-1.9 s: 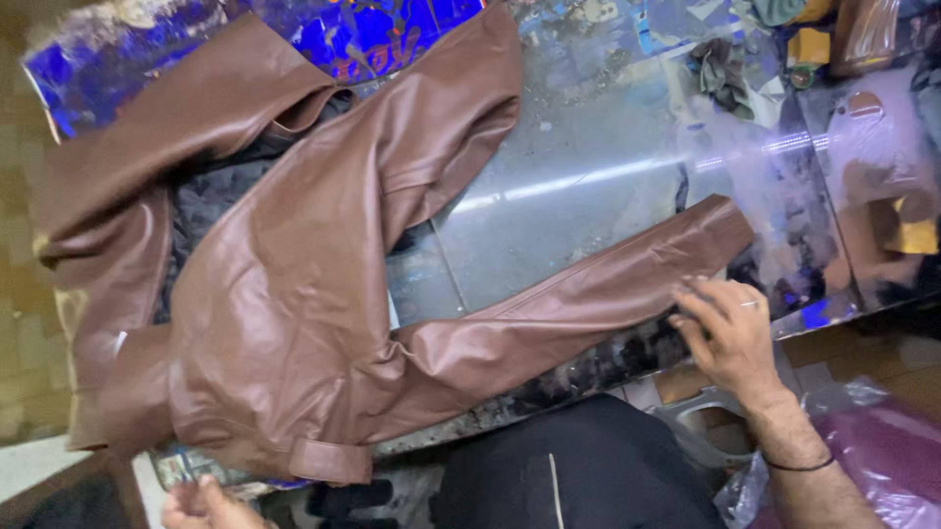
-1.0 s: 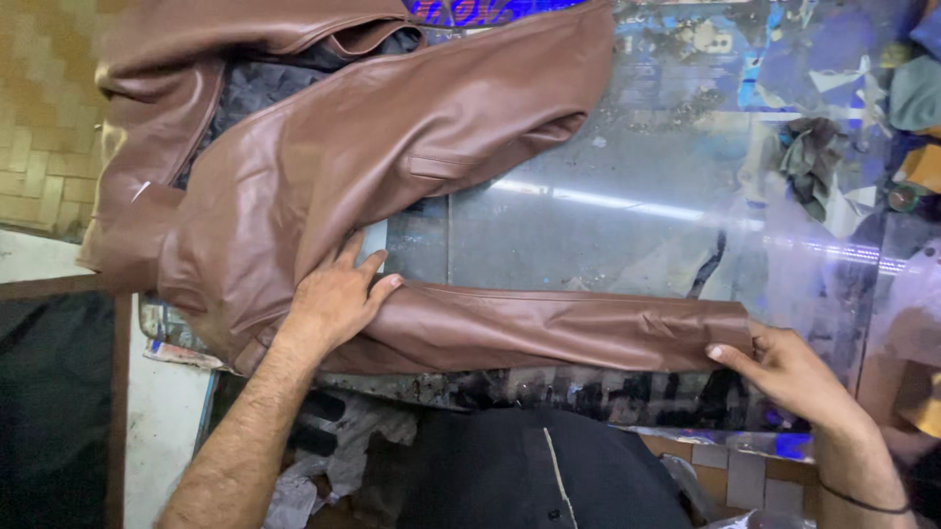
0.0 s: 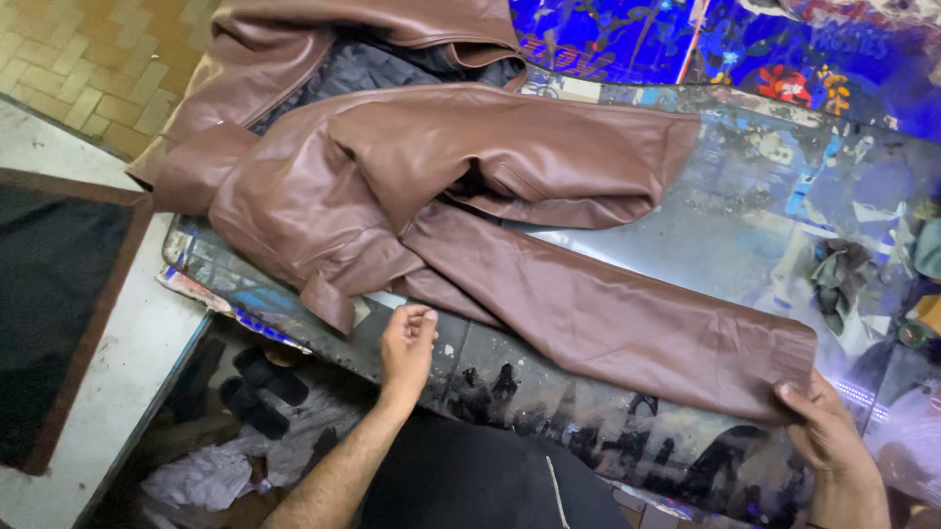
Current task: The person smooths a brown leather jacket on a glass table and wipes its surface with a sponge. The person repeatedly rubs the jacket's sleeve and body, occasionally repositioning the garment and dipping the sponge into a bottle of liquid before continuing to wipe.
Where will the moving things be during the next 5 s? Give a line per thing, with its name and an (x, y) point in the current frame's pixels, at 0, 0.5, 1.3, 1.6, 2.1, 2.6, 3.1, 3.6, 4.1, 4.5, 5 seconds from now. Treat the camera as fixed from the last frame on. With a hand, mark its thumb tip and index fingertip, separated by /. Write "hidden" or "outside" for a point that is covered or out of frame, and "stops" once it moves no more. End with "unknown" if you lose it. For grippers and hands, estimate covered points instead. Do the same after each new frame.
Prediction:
brown leather jacket: (404, 176) (397, 203) (422, 204) (418, 188) (432, 179) (430, 186) (426, 187) (431, 181) (423, 191) (425, 186) (424, 205)
left hand: (429, 310)/(426, 303) (326, 253)/(304, 258) (374, 299)/(390, 280) (480, 319)/(493, 254) (500, 309)/(521, 253) (504, 281)/(520, 243) (495, 234)/(494, 204) (493, 229)/(499, 200) (523, 302)/(538, 248) (528, 320)/(540, 278) (431, 338)/(440, 341)
right hand: (780, 387)/(774, 351) (752, 384)/(756, 333) (816, 382)/(800, 367) (793, 391)/(793, 357) (555, 339)/(591, 286) (575, 347)/(603, 303) (842, 421)/(844, 424) (898, 394)/(899, 408) (838, 389)/(858, 400) (657, 312)/(665, 276) (613, 263)/(618, 249)

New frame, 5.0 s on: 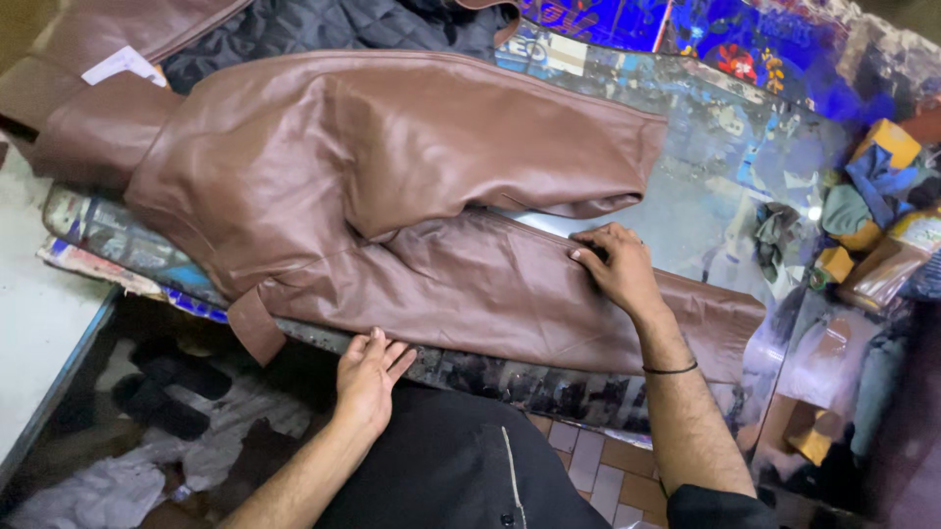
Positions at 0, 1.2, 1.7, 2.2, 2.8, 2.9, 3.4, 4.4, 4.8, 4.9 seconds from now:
brown leather jacket: (368, 184) (362, 206) (378, 177) (378, 159) (393, 143) (392, 143) (383, 139) (430, 161) stops
left hand: (381, 333)/(390, 334) (275, 334)/(253, 331) (417, 335)/(420, 320) (477, 308)/(513, 270) (469, 317)/(513, 280) (469, 318)/(513, 281) (469, 340)/(502, 291) (486, 325)/(506, 304) (476, 359)/(523, 332) (484, 358)/(529, 333)
right hand: (572, 253)/(575, 239) (482, 334)/(501, 269) (642, 352)/(686, 344) (721, 362)/(727, 365) (738, 375)/(744, 380) (726, 369)/(742, 376) (570, 364)/(582, 355) (622, 369)/(581, 313) (740, 430)/(712, 387) (735, 420)/(723, 401)

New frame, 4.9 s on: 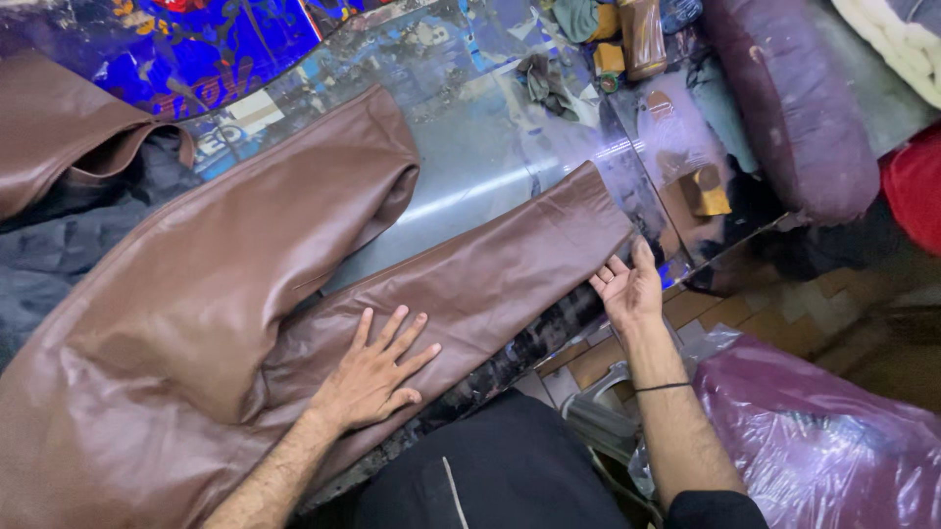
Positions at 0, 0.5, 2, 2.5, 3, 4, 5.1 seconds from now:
brown leather jacket: (221, 323) (219, 347) (223, 341) (218, 345) (214, 336) (277, 365) (277, 365)
stained yellow sponge: (707, 191) (707, 191) (707, 191) (707, 191) (707, 191) (702, 130) (689, 177)
left hand: (426, 401)/(439, 347) (448, 375)/(458, 320) (333, 427)/(303, 374) (371, 393)/(350, 338) (415, 376)/(398, 323) (613, 264)/(579, 210) (619, 291)/(595, 240)
right hand: (638, 241)/(623, 232) (629, 220)/(632, 224) (494, 283)/(490, 225) (412, 357)/(398, 301) (534, 274)/(544, 224) (698, 144)/(702, 124) (697, 190)/(693, 164)

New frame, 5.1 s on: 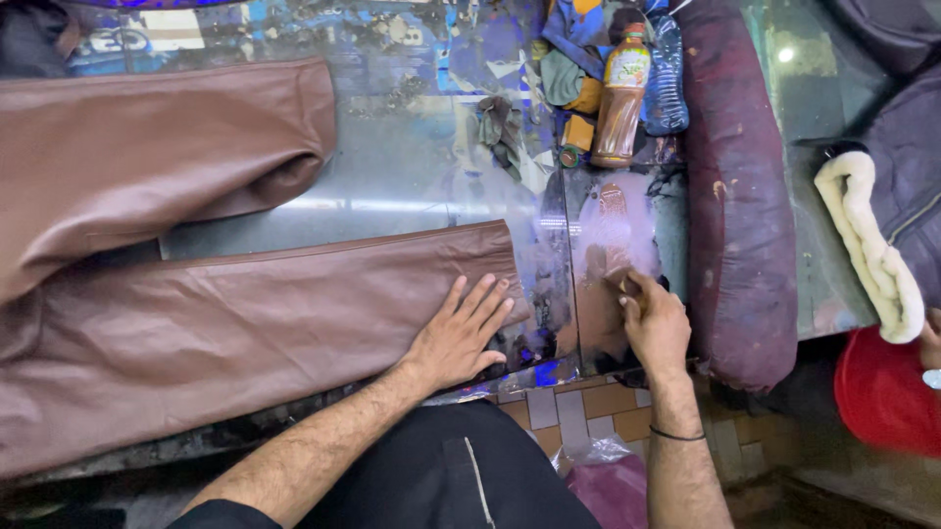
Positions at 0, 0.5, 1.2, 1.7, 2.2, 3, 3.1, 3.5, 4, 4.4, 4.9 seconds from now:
stained yellow sponge: (626, 284) (479, 263) (473, 236) (413, 281) (413, 241) (428, 245) (383, 257) (395, 265) (389, 245) (342, 264) (349, 253)
left hand: (505, 359)/(508, 298) (494, 389)/(507, 338) (480, 394)/(499, 354) (347, 327)/(354, 264) (329, 318)/(338, 259) (302, 316)/(314, 258) (302, 315)/(314, 257) (304, 314)/(313, 256) (306, 316)/(312, 253) (305, 316)/(309, 251) (298, 322)/(301, 252)
right hand: (627, 300)/(636, 274) (500, 284)/(490, 269) (499, 249)/(484, 236) (417, 299)/(418, 278) (425, 259)/(411, 247) (431, 265)/(429, 247) (406, 268)/(401, 252) (398, 281)/(386, 267) (402, 259)/(392, 248) (361, 288)/(347, 268) (369, 267)/(360, 251)

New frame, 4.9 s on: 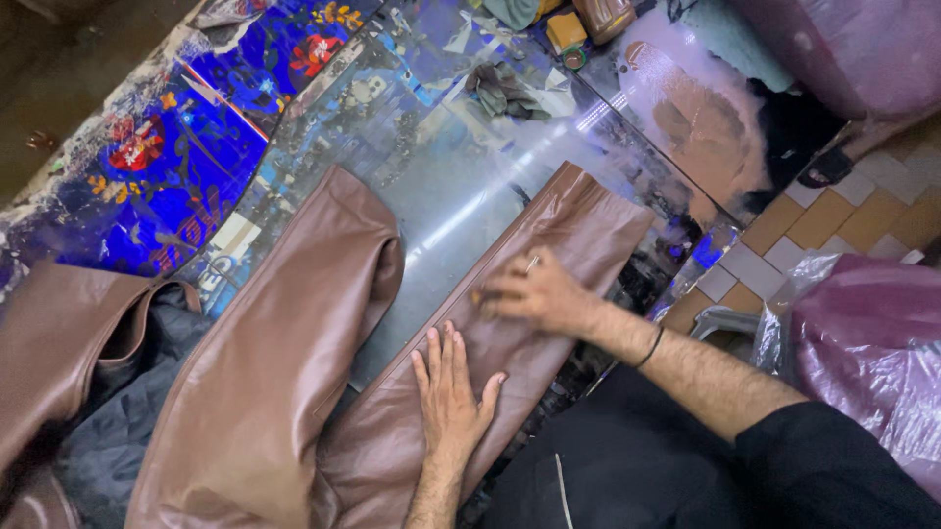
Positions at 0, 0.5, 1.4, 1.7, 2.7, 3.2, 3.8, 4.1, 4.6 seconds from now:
stained yellow sponge: (484, 300) (614, 170) (572, 203) (583, 209) (587, 216) (557, 223) (691, 117) (690, 34) (678, 97)
left hand: (502, 377)/(456, 332) (503, 375)/(461, 331) (519, 356)/(462, 321) (517, 357)/(460, 323) (520, 357)/(463, 322) (524, 359)/(466, 324) (529, 355)/(471, 321) (538, 353)/(480, 318) (538, 353)/(481, 320)
right hand: (507, 295)/(491, 291) (624, 189)/(613, 176) (591, 196)/(574, 199) (608, 206)/(586, 209) (608, 223)/(588, 232) (577, 230)/(558, 238) (690, 137)/(679, 120) (699, 58)/(690, 39) (709, 90)/(691, 84)

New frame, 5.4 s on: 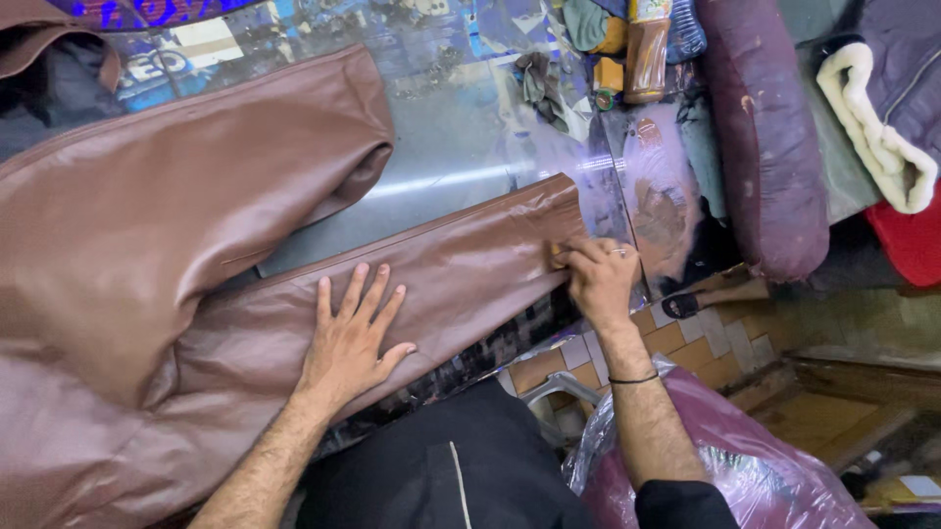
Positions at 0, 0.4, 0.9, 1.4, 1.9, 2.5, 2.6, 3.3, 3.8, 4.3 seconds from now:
stained yellow sponge: (560, 254) (501, 252) (520, 280) (501, 293) (519, 270) (449, 292) (464, 279) (467, 221) (559, 180) (511, 205)
left hand: (414, 347)/(401, 286) (414, 345)/(404, 281) (415, 345)/(403, 282) (413, 345)/(401, 282) (412, 346)/(400, 284) (410, 347)/(399, 284) (409, 348)/(398, 285) (407, 340)/(374, 276) (402, 337)/(378, 272) (403, 333)/(387, 277)
right hand: (561, 265)/(547, 263) (517, 259)/(504, 256) (534, 285)/(519, 285) (540, 284)/(525, 284) (515, 290)/(500, 287) (484, 297)/(476, 286) (489, 283)/(478, 279) (469, 242)/(465, 227) (566, 205)/(558, 193) (532, 217)/(520, 209)

